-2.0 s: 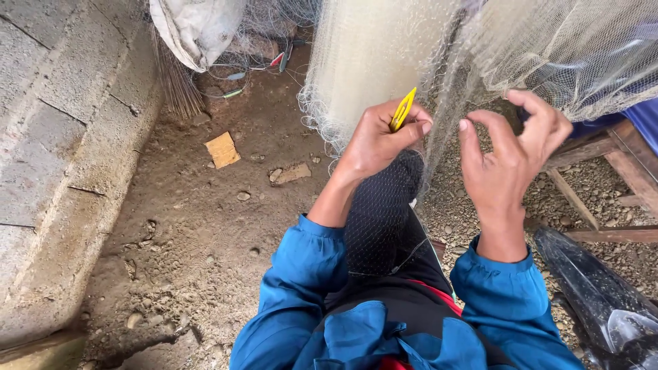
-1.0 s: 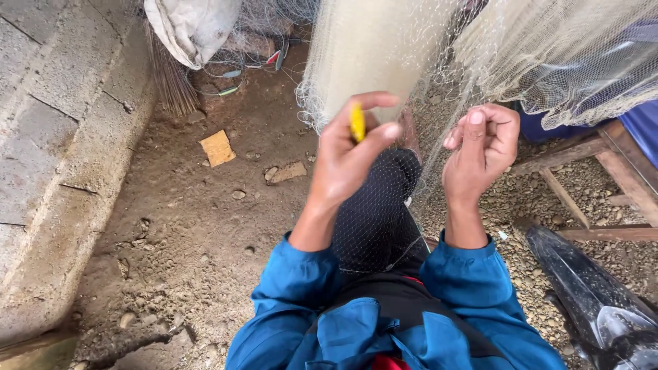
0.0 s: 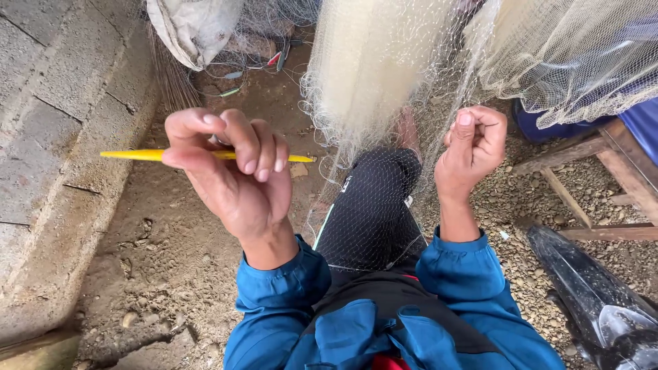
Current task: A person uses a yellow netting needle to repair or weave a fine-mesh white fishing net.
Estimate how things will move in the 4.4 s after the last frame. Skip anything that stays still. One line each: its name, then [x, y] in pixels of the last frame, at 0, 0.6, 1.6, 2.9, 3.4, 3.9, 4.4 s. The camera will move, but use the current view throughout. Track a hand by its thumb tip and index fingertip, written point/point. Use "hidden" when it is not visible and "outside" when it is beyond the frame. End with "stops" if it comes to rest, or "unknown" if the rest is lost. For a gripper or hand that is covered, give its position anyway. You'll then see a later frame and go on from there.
yellow netting needle: [211, 155] [212, 232] [287, 321] [465, 132] [327, 261] [372, 281] [386, 285]
left hand: [172, 160]/[219, 134] [201, 260]/[259, 214] [326, 300]/[348, 297] [492, 129]/[509, 113] [326, 260]/[342, 253] [366, 280]/[390, 274] [382, 285]/[399, 275]
right hand: [468, 117]/[467, 117] [468, 126]/[454, 122] [449, 131]/[451, 123] [471, 135]/[482, 135] [480, 128]/[481, 128] [485, 111]/[491, 120] [484, 115]/[488, 114]

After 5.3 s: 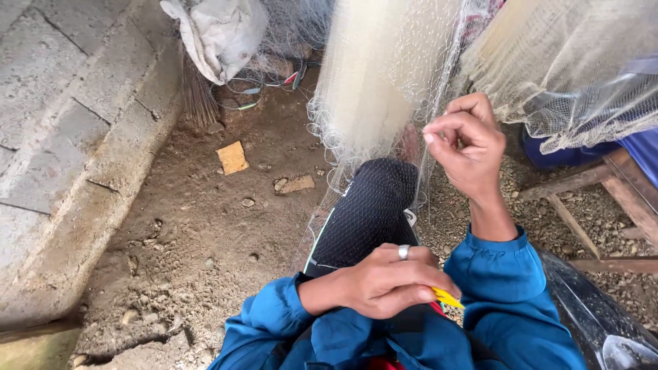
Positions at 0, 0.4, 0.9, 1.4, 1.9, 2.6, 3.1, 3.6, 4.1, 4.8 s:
yellow netting needle: [438, 294] [495, 299] [506, 302] [484, 306] [479, 308] [474, 244] [432, 153] [456, 147] [555, 123] [447, 124]
white fine-mesh fishing net: [380, 77] [382, 79] [386, 79] [388, 79] [393, 79] [393, 79] [402, 78] [418, 73] [413, 70] [431, 64]
left hand: [427, 294]/[456, 289] [482, 298]/[508, 289] [492, 301]/[519, 293] [473, 307]/[496, 297] [468, 307]/[492, 300] [450, 249]/[467, 242] [425, 158]/[452, 144] [451, 144]/[486, 140] [533, 126]/[544, 121] [482, 133]/[489, 132]
right hand: [427, 130]/[428, 128] [445, 127]/[444, 125] [477, 131]/[479, 125] [465, 141]/[459, 139] [466, 135]/[465, 132] [480, 133]/[481, 132] [485, 138]/[487, 140] [487, 142]/[486, 143] [484, 140]/[482, 151] [506, 136]/[508, 136]

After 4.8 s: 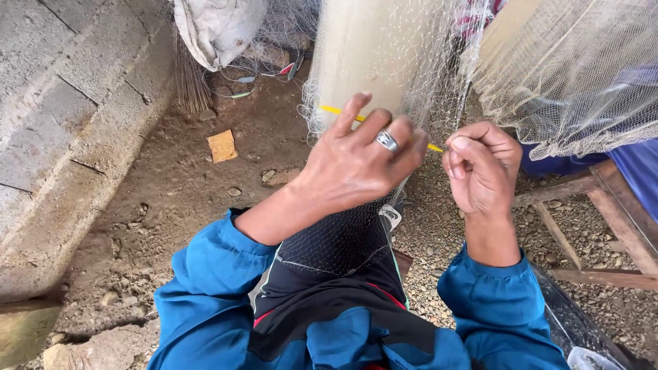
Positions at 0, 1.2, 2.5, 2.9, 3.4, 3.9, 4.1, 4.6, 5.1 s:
yellow netting needle: [378, 125] [410, 279] [370, 156] [378, 152] [451, 134] [400, 148] [381, 136] [377, 145] [430, 284]
white fine-mesh fishing net: [380, 62] [353, 72] [350, 67] [354, 65] [363, 65] [371, 63] [374, 65] [369, 69] [364, 80]
left hand: [412, 137]/[420, 136] [402, 278]/[419, 272] [373, 154]/[395, 141] [384, 154]/[407, 139] [436, 146]/[445, 127] [381, 157]/[408, 127] [392, 128]/[418, 139] [418, 162]/[422, 165] [442, 319]/[444, 325]
right hand: [454, 141]/[455, 142] [411, 147]/[411, 147] [440, 138]/[436, 135] [440, 135]/[439, 134] [431, 138]/[436, 148] [439, 139]/[443, 136] [449, 137]/[449, 135] [445, 141]/[444, 142] [431, 146]/[428, 143]

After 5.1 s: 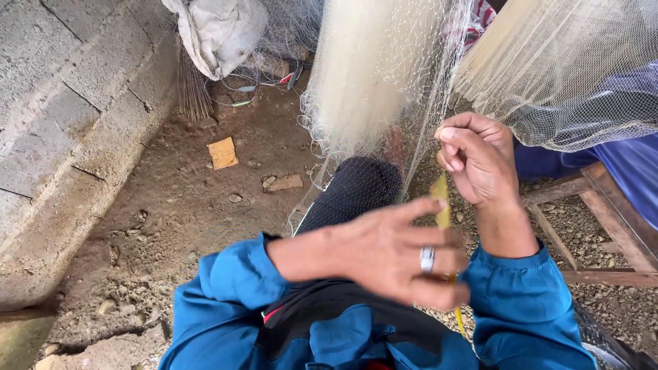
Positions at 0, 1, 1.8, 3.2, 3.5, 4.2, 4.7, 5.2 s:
yellow netting needle: [448, 252] [470, 336] [411, 40] [395, 101] [407, 124] [395, 304] [411, 304] [391, 66]
white fine-mesh fishing net: [378, 72] [373, 76] [395, 50] [399, 59] [392, 59] [361, 79] [354, 80] [363, 47]
left hand: [462, 282]/[464, 289] [465, 337]/[487, 334] [460, 90]/[458, 76] [421, 120]/[432, 126] [415, 137]/[443, 136] [401, 303]/[410, 304] [400, 279]/[411, 288] [422, 79]/[401, 94]
right hand: [441, 133]/[438, 130] [431, 141]/[432, 143] [437, 137]/[429, 142] [430, 134]/[426, 130] [434, 140]/[420, 130] [412, 136]/[401, 136] [417, 133]/[416, 137] [443, 121]/[447, 123]

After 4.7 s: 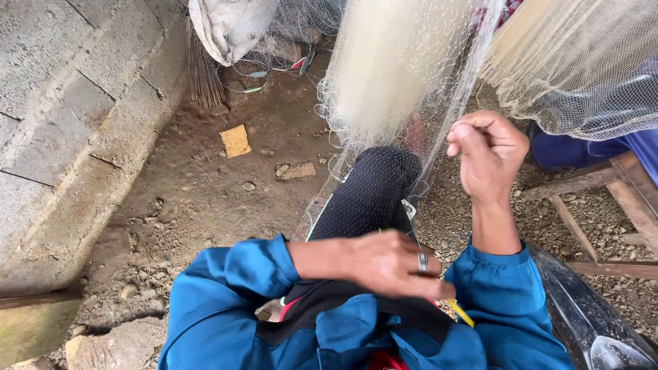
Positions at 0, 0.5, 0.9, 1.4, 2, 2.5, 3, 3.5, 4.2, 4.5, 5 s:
yellow netting needle: [450, 303] [440, 54] [447, 84] [442, 252] [343, 257] [386, 273] [435, 278] [372, 89] [371, 112] [398, 110] [424, 222]
white fine-mesh fishing net: [391, 68] [402, 33] [417, 23] [407, 53] [405, 62] [384, 63] [375, 64] [387, 50] [391, 53] [394, 49] [387, 57]
left hand: [437, 277]/[451, 287] [475, 68]/[450, 85] [480, 91]/[484, 104] [458, 280]/[457, 278] [337, 257]/[362, 260] [380, 271]/[405, 265] [440, 288]/[468, 292] [379, 88]/[401, 77] [380, 117]/[397, 110] [401, 122]/[420, 117] [435, 240]/[440, 239]
right hand: [457, 124]/[456, 129] [486, 112]/[491, 115] [479, 119]/[478, 112] [453, 112]/[455, 108] [440, 116]/[442, 109] [408, 112]/[418, 105] [425, 111]/[429, 108] [434, 126]/[428, 122] [428, 124]/[425, 119] [424, 125]/[417, 123] [421, 122]/[417, 123]

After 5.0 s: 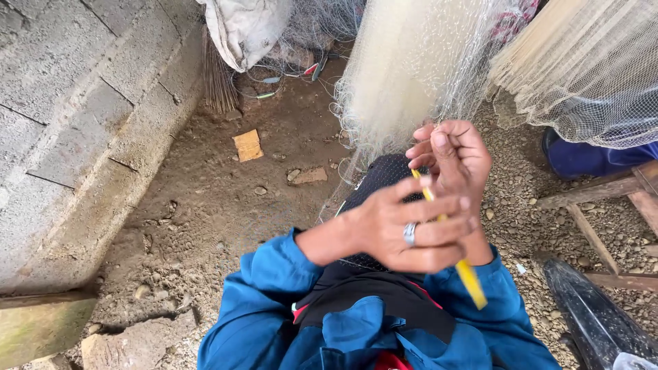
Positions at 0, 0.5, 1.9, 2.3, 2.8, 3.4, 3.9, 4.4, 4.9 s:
yellow netting needle: [448, 236] [406, 232] [440, 284] [438, 276] [349, 164] [333, 140] [327, 101] [452, 119] [444, 109]
white fine-mesh fishing net: [409, 70] [401, 70] [396, 75] [397, 75] [394, 71] stops
left hand: [460, 256]/[464, 254] [398, 231]/[406, 223] [451, 294]/[458, 286] [427, 267]/[448, 271] [340, 156]/[355, 156] [324, 129]/[338, 130] [317, 92]/[330, 93] [485, 129]/[484, 103] [473, 112]/[473, 119]
right hand: [443, 134]/[438, 135] [445, 129]/[444, 127] [457, 142]/[457, 142] [464, 135]/[464, 131] [461, 103]/[464, 103] [433, 68]/[441, 61] [509, 98]/[514, 106] [525, 115]/[529, 121] [532, 118]/[535, 123]

